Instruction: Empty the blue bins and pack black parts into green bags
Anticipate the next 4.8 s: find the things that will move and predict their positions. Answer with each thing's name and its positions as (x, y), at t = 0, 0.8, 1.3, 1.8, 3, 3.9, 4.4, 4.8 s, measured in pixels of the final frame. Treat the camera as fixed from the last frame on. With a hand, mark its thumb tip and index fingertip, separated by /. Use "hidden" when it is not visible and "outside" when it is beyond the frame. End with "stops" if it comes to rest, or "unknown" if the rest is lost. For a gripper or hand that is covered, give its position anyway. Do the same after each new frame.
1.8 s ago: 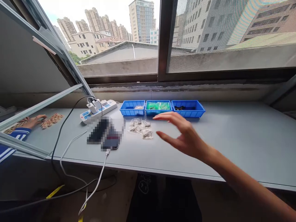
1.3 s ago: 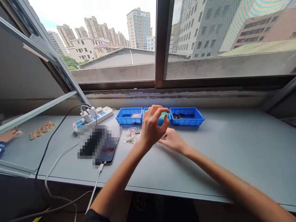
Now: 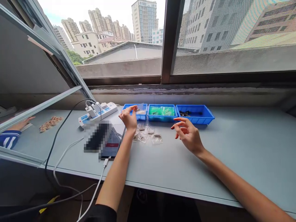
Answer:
small clear bag of parts: (157, 139) (159, 141) (169, 137) (173, 124) (138, 110) hidden hidden hidden
small clear bag of parts: (150, 131) (150, 131) (150, 131) (150, 131) (150, 131) (153, 131) (164, 133) (169, 127)
left hand: (136, 107)/(137, 107) (146, 110)/(146, 110) (163, 121)/(161, 123) (172, 124)/(168, 124) (135, 108)/(135, 107) (157, 134)/(152, 128) (167, 135)/(166, 131) (170, 124)/(170, 120)
right hand: (174, 124)/(174, 121) (161, 143)/(157, 143) (168, 135)/(164, 128) (173, 125)/(172, 123) (174, 123)/(172, 121) (173, 124)/(171, 122) (173, 124)/(172, 122) (170, 128)/(168, 125)

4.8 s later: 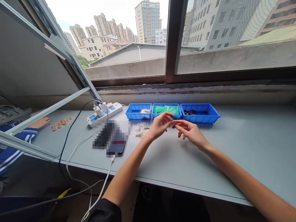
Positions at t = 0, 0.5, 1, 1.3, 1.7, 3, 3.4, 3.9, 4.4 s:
small clear bag of parts: (173, 124) (169, 129) (160, 136) (160, 140) (163, 136) (144, 110) hidden hidden hidden
small clear bag of parts: hidden hidden (145, 127) (145, 127) (145, 127) (145, 127) (146, 126) (162, 126) (173, 119)
left hand: (174, 122)/(174, 118) (168, 137)/(168, 131) (155, 142)/(157, 144) (159, 143)/(158, 140) (161, 136)/(161, 141) (148, 110)/(148, 110) (146, 131)/(147, 123) (168, 129)/(165, 127) (172, 123)/(172, 125)
right hand: (174, 125)/(172, 123) (169, 132)/(173, 131) (165, 139)/(166, 145) (164, 141)/(163, 143) (166, 134)/(164, 127) (167, 133)/(163, 132) (167, 134)/(163, 133) (169, 129)/(169, 122) (179, 123)/(174, 124)

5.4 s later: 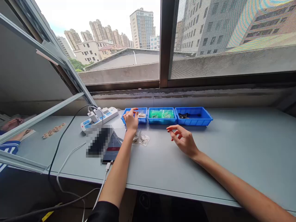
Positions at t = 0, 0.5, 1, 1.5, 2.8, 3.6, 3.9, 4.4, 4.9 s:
left hand: (137, 112)/(138, 109) (139, 113)/(141, 113) (151, 127)/(151, 124) (80, 160)/(81, 152) (101, 150)/(89, 141) (99, 152)/(87, 141) (99, 151)/(87, 141) (100, 152)/(87, 142) (102, 151)/(90, 146)

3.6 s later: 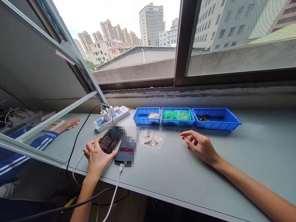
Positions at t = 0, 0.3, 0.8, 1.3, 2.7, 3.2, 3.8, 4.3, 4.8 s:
small clear bag of parts: (158, 142) (158, 142) (158, 142) (158, 142) (158, 142) (158, 142) (158, 142) (166, 143) (175, 143)
left hand: (112, 150)/(101, 139) (112, 150)/(100, 138) (113, 150)/(101, 140) (115, 149)/(103, 143) (105, 151)/(99, 150) unknown

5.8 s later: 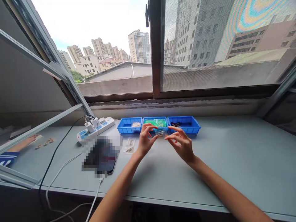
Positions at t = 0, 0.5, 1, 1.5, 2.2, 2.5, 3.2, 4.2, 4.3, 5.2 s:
small clear bag of parts: (160, 133) (163, 138) (159, 131) (124, 126) hidden hidden hidden hidden hidden hidden
small clear bag of parts: (130, 142) (130, 142) (130, 142) (130, 142) (130, 142) (130, 142) (141, 138) (161, 138) (162, 140) (131, 123)
left hand: (160, 134)/(158, 130) (162, 138)/(160, 139) (158, 131)/(157, 134) (123, 125)/(123, 123) (124, 124)/(124, 121) (129, 123)/(128, 121) (142, 145)/(141, 138) (157, 140)/(160, 144) (158, 140)/(161, 141) (129, 122)/(128, 122)

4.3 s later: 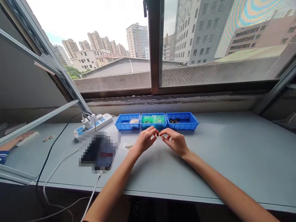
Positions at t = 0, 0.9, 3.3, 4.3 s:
small clear bag of parts: (159, 136) (128, 119) hidden hidden
left hand: (155, 136)/(158, 137) (126, 119)/(126, 119) unknown

